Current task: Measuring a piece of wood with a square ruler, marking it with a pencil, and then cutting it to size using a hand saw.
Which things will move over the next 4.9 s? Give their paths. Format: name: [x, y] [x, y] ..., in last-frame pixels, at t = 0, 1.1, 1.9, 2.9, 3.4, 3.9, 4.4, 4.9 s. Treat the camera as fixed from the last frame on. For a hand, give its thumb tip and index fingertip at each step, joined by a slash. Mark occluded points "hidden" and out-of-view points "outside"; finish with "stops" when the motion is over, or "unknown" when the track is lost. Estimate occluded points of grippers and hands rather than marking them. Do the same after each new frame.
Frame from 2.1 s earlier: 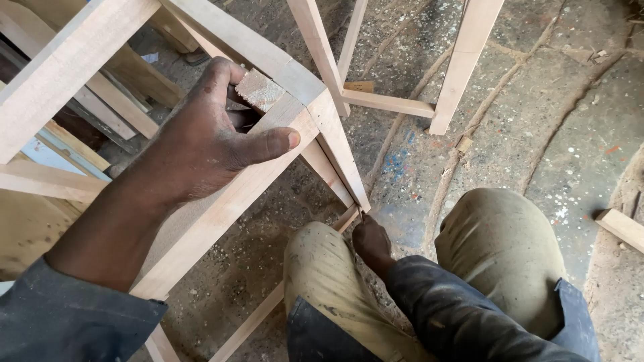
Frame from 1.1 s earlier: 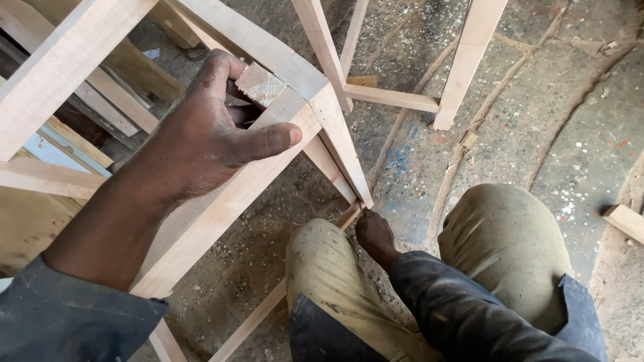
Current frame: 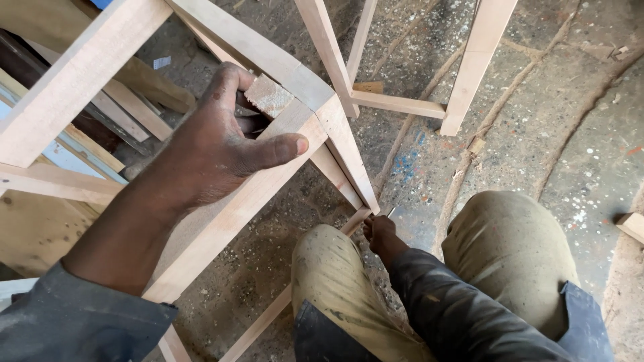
wooden batten: [327, 164] [321, 174] [312, 179] [321, 174] [323, 169] [317, 176] [313, 165] [313, 171]
pencil: [387, 215] [373, 227] [362, 220] [367, 215] [365, 215] [353, 204] [326, 181] [300, 210]
left hand: [301, 144]/[260, 93] [297, 158]/[257, 109] [289, 156]/[259, 109] [296, 152]/[266, 107] [298, 151]/[262, 104] [299, 148]/[268, 102] [299, 147]/[272, 97] [303, 144]/[269, 101]
right hand: [374, 219]/[366, 219] [357, 241]/[365, 243] [360, 229]/[351, 231] [367, 220]/[366, 233] [366, 221]/[363, 228] [351, 226]/[355, 239] [325, 191]/[316, 187] [303, 213]/[299, 209]

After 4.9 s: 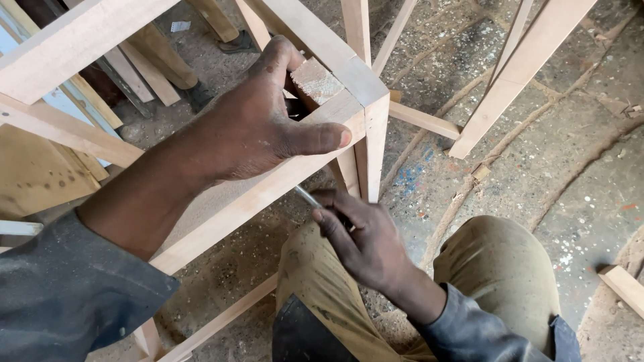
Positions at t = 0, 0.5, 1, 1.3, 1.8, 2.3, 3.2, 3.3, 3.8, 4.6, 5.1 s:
wooden batten: [344, 167] [336, 159] [326, 179] [328, 172] [324, 171] [315, 183] [317, 192] [314, 191] [314, 198] [323, 202] [318, 207]
pencil: [315, 204] [338, 183] [353, 172] [331, 189] [331, 185] [338, 178] [357, 230] [356, 231] [369, 239] [365, 239] [361, 240]
left hand: [344, 137]/[311, 85] [344, 139]/[307, 82] [347, 136]/[308, 70] [344, 138]/[308, 74] [341, 138]/[306, 76] [341, 138]/[305, 80] [343, 141]/[324, 90] [346, 142]/[328, 97] [353, 141]/[302, 44] [349, 167]/[310, 91] [337, 180]/[298, 115]
right hand: [320, 208]/[313, 203] [329, 190]/[329, 187] [346, 175]/[342, 171] [327, 201]/[327, 192] [327, 198]/[329, 190] [333, 189]/[336, 183] [355, 240]/[356, 244] [356, 251]/[355, 251] [375, 228]/[363, 225] [367, 228]/[366, 223] [362, 225]/[360, 220]

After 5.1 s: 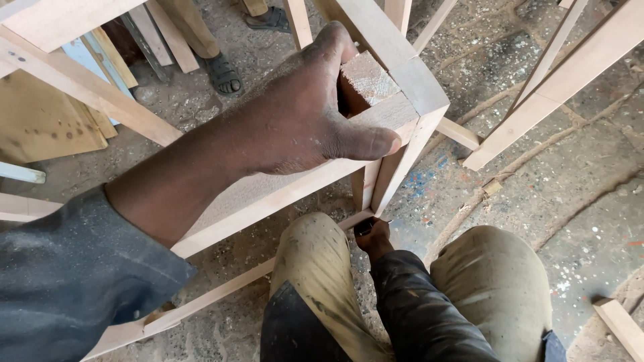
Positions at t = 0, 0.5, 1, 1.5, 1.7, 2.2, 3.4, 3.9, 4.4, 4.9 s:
wooden batten: [365, 177] [368, 181] [367, 185] [369, 184] [371, 182] [370, 182] [385, 174] [396, 170] [398, 168] [393, 170]
pencil: [366, 232] [366, 234] [367, 234] [369, 232] [368, 233] [367, 231] hidden [373, 218] [370, 216] [373, 205]
left hand: [395, 149]/[360, 78] [399, 149]/[359, 84] [402, 153]/[363, 86] [396, 152]/[360, 90] [395, 150]/[359, 92] [398, 152]/[358, 87] [405, 148]/[369, 83] [402, 143]/[362, 82] [402, 137]/[364, 79] [406, 137]/[362, 75]
right hand: [370, 218]/[369, 213] [370, 219]/[368, 214] [367, 223]/[368, 217] [365, 224]/[364, 217] [359, 229]/[357, 222] [364, 225]/[363, 216] [354, 238]/[364, 228] [368, 223]/[363, 225] [364, 222]/[361, 235] [361, 233]/[362, 235]

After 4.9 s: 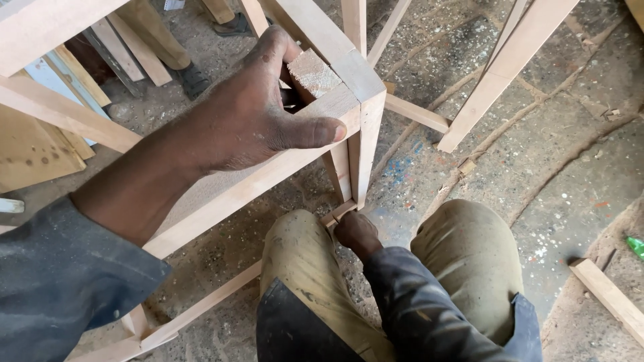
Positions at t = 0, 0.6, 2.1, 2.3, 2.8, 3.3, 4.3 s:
wooden batten: [337, 164] [328, 157] [327, 166] [323, 167] [320, 168] [201, 56] [176, 140]
pencil: [347, 199] [336, 165] [303, 200] [328, 199] [430, 207] [422, 216] [428, 176]
left hand: [339, 132]/[300, 78] [342, 131]/[299, 77] [343, 133]/[302, 75] [343, 113]/[303, 46] [310, 100]/[309, 53] outside outside
right hand: [342, 227]/[343, 230] [331, 172]/[329, 179] [304, 213]/[309, 206] [328, 215]/[328, 212] [426, 219]/[417, 218] [422, 230]/[413, 229] [413, 176]/[372, 147]

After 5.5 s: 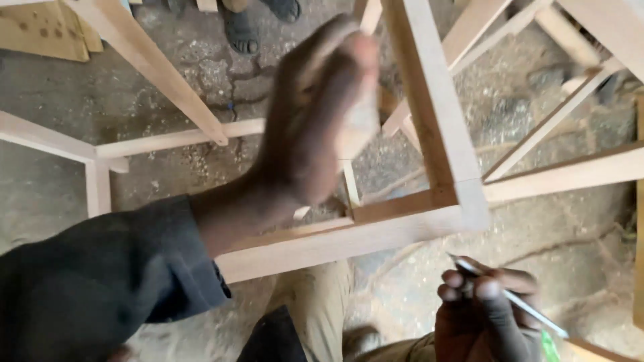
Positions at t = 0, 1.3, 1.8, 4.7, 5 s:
pencil: [508, 296] [359, 297] [316, 264] [429, 305] hidden
right hand: [489, 287]/[491, 283] [354, 257]/[350, 256] [317, 234]/[318, 235] [443, 257]/[443, 283] unknown

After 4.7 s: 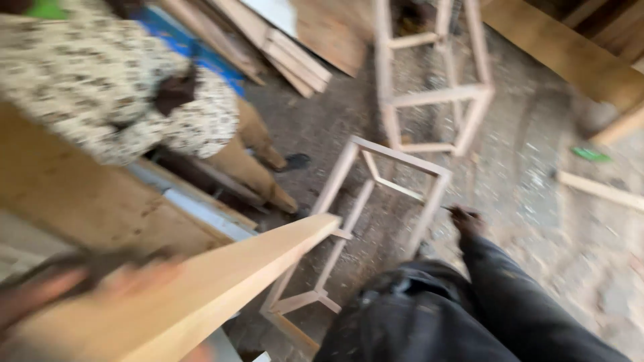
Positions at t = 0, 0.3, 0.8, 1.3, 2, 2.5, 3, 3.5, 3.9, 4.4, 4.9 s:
wooden batten: [191, 292] [263, 250] [350, 237] [350, 249] [367, 235] [378, 237] [380, 237] [382, 239] [383, 233] [386, 229] [388, 226]
pencil: [461, 212] [485, 210] [497, 197] [480, 211] [479, 223] [455, 221] [431, 208] [435, 204] [432, 201] [429, 197] [429, 196]
left hand: outside/[192, 329] [227, 252]/[213, 213] [326, 202]/[316, 187] [339, 220]/[325, 197] [374, 223]/[366, 208] [373, 221]/[366, 201] [360, 217]/[366, 191] [368, 209]/[373, 189] [367, 201]/[371, 183] stops
right hand: [454, 205]/[460, 207] [473, 205]/[476, 208] [462, 202]/[480, 196] [441, 220]/[463, 209] [451, 232]/[469, 222] [428, 225]/[446, 217] [410, 211]/[423, 205] [415, 204]/[425, 200] [413, 201]/[422, 197] [408, 197]/[418, 193] [403, 197]/[412, 194]

